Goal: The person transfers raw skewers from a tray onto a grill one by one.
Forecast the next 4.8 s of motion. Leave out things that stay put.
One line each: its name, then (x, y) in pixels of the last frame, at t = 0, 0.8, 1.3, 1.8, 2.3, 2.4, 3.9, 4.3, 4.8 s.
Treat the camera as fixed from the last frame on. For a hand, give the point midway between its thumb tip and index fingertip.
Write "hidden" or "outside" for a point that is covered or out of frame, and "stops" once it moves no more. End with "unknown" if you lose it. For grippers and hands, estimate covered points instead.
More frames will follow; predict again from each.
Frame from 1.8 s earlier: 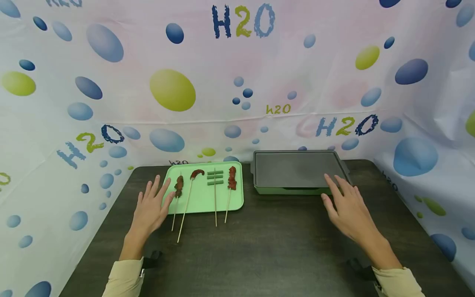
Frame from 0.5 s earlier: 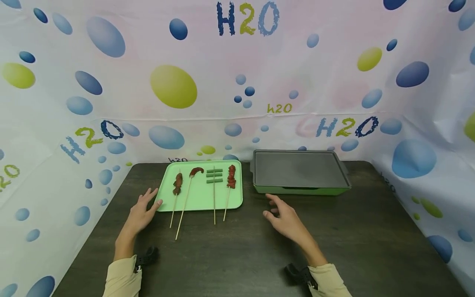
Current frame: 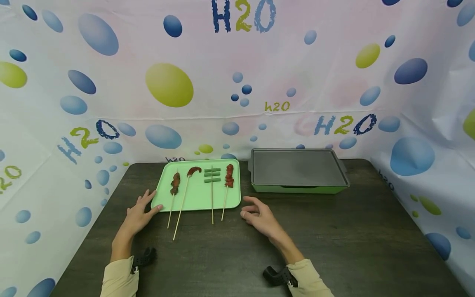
red meat chunk skewer: (229, 181) (229, 181) (230, 181) (231, 182) (232, 174) (233, 171) (265, 166) stops
right hand: (242, 206) (230, 206) (225, 208) (226, 207) (228, 206) (230, 205) (264, 195) stops

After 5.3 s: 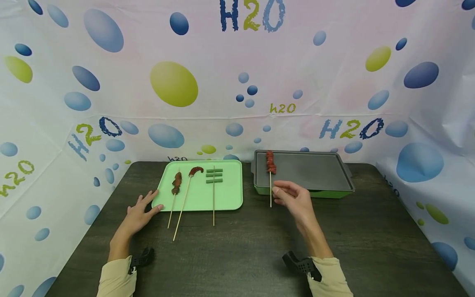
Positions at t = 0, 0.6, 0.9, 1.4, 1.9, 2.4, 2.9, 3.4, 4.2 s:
green vegetable skewer: (214, 181) (214, 181) (214, 181) (214, 181) (214, 181) (214, 180) (217, 175) (222, 170) (250, 163)
right hand: (273, 187) (247, 198) (237, 204) (225, 209) (216, 213) (214, 212) (217, 212) (225, 212) (255, 209)

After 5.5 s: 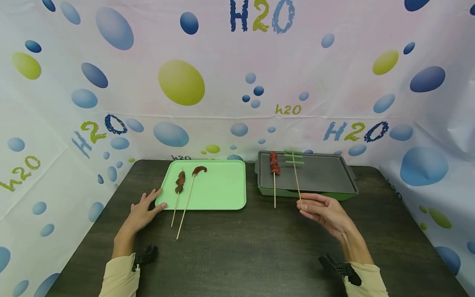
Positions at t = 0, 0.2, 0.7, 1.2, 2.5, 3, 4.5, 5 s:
right hand: (301, 202) (302, 202) (302, 202) (303, 202) (253, 220) (233, 227) (185, 220) (186, 219)

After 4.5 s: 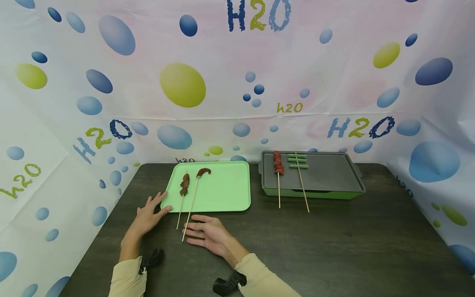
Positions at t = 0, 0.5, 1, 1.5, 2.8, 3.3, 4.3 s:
curved red tentacle skewer: (199, 175) (199, 175) (205, 173) (214, 172) (253, 153) (276, 144) (309, 148)
right hand: (190, 222) (190, 220) (199, 220) (214, 223) (261, 212) (287, 203) (323, 201)

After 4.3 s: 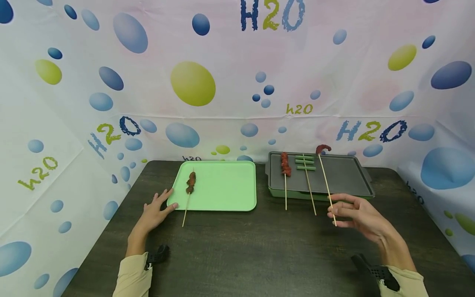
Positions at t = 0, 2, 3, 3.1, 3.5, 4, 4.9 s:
curved red tentacle skewer: (318, 150) (324, 161) stops
right hand: (331, 204) (345, 198) (295, 202) (291, 204) (267, 211) (235, 212) (197, 215)

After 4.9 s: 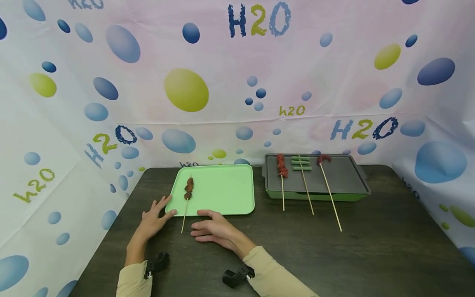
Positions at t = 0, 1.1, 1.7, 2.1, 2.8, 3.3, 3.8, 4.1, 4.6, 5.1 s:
brown meat skewer: (189, 195) (188, 194) (187, 192) (198, 188) (218, 187) (237, 185) (256, 176) (268, 169) (292, 164) (323, 158)
right hand: (195, 220) (182, 215) (183, 217) (196, 216) (220, 219) (241, 219) (263, 212) (278, 206) (302, 198) (333, 192)

